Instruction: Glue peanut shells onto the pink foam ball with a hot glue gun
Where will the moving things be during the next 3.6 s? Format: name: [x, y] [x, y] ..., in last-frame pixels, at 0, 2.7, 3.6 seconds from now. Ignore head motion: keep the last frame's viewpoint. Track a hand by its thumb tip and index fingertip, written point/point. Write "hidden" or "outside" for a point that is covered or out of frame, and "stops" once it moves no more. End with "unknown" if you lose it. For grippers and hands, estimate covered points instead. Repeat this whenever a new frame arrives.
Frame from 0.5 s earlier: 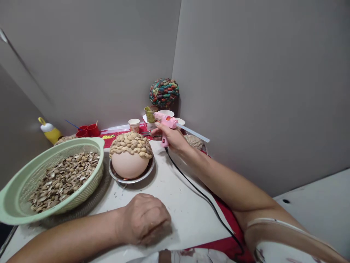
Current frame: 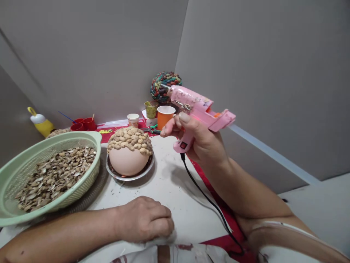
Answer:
pink hot glue gun: [196, 111] [166, 145] [164, 122]
left hand: [171, 233]/[171, 231] [138, 166]/[141, 162] [100, 133]/[103, 127]
right hand: [178, 114]/[172, 131] [143, 162]/[149, 170] [152, 122]/[150, 124]

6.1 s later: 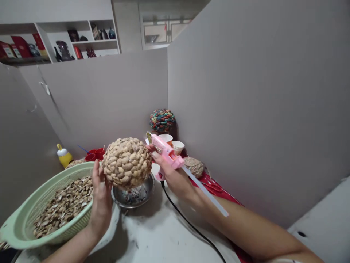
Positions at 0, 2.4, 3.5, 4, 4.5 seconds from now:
pink hot glue gun: hidden [161, 156] [162, 153] [163, 153] [156, 164]
pink foam ball partly covered in peanut shells: [127, 164] [134, 177] [132, 174] stops
left hand: [103, 179]/[96, 162] [119, 194]/[112, 173] [102, 185]/[103, 169] unknown

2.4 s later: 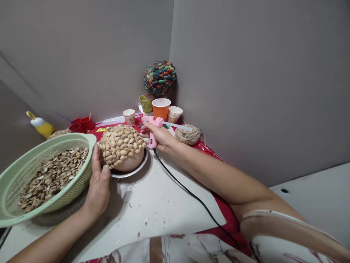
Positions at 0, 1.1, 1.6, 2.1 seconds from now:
pink hot glue gun: [154, 123] [155, 120] [158, 119] [148, 133]
left hand: [106, 167]/[96, 145] [79, 161]/[81, 142] unknown
right hand: [142, 122]/[143, 129] [144, 120]/[143, 124] [142, 113]/[142, 121] [134, 135]/[135, 155]

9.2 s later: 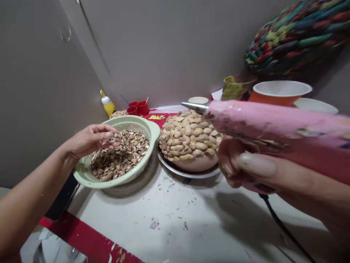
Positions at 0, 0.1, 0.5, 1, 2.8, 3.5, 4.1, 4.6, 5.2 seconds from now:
pink hot glue gun: hidden hidden hidden [290, 163] [145, 104] [214, 161] [243, 207] [238, 218] [235, 224]
peanut shell piece: [115, 136] [117, 137] [115, 142] [122, 139] [163, 159] [173, 179] [204, 221] [212, 231] [214, 226]
left hand: [116, 136]/[117, 134] [116, 137]/[117, 136] [118, 138]/[119, 136] [126, 140]/[124, 132] [161, 161]/[151, 151] [178, 181]/[163, 164] [207, 220]/[204, 207] [221, 237]/[217, 214] [216, 224]/[213, 200]

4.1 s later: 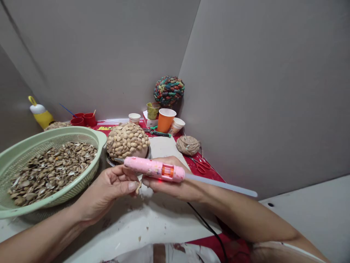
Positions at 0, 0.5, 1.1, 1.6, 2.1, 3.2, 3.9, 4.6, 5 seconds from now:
pink hot glue gun: [155, 169] [155, 178] [154, 183] [191, 169] [160, 169] [182, 170] [184, 152] [164, 165] [161, 165]
peanut shell piece: [139, 187] [144, 192] [145, 190] [129, 169] [134, 177] [129, 164] [138, 171] [148, 184] [148, 185]
left hand: [139, 183]/[139, 179] [147, 190]/[146, 182] [145, 187]/[144, 176] [128, 169]/[128, 156] [133, 175]/[133, 162] [131, 164]/[121, 156] [141, 174]/[138, 171] [144, 180]/[141, 177] [146, 183]/[146, 178]
right hand: [145, 184]/[154, 185] [149, 192]/[157, 189] [149, 189]/[153, 187] [164, 179]/[176, 182] [145, 181]/[138, 172] [157, 175]/[164, 182] [162, 163]/[164, 164] [146, 181]/[156, 187] [147, 183]/[154, 185]

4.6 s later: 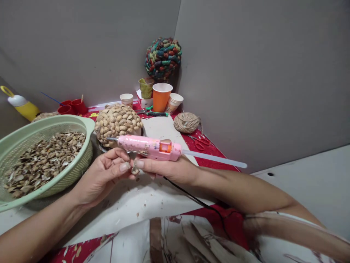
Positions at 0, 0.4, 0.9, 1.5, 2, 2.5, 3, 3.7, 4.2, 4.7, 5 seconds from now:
pink hot glue gun: [150, 148] [149, 147] [149, 151] [164, 143] [160, 164] [153, 167] [151, 167] [151, 165] stops
peanut shell piece: [135, 169] [135, 171] [132, 172] [118, 156] [109, 146] [110, 147] stops
left hand: [131, 166]/[129, 162] [133, 168]/[134, 162] [130, 172]/[133, 161] [115, 159]/[115, 151] [106, 148]/[102, 137] [110, 148]/[102, 139] [113, 149]/[103, 139] [113, 149]/[104, 140] [114, 150]/[105, 141] [113, 149]/[106, 139] [110, 150]/[105, 139]
right hand: [129, 167]/[144, 171] [132, 168]/[143, 169] [130, 169]/[125, 162] [143, 157]/[151, 158] [145, 171]/[156, 167] [145, 169]/[155, 167] [148, 163]/[158, 167] stops

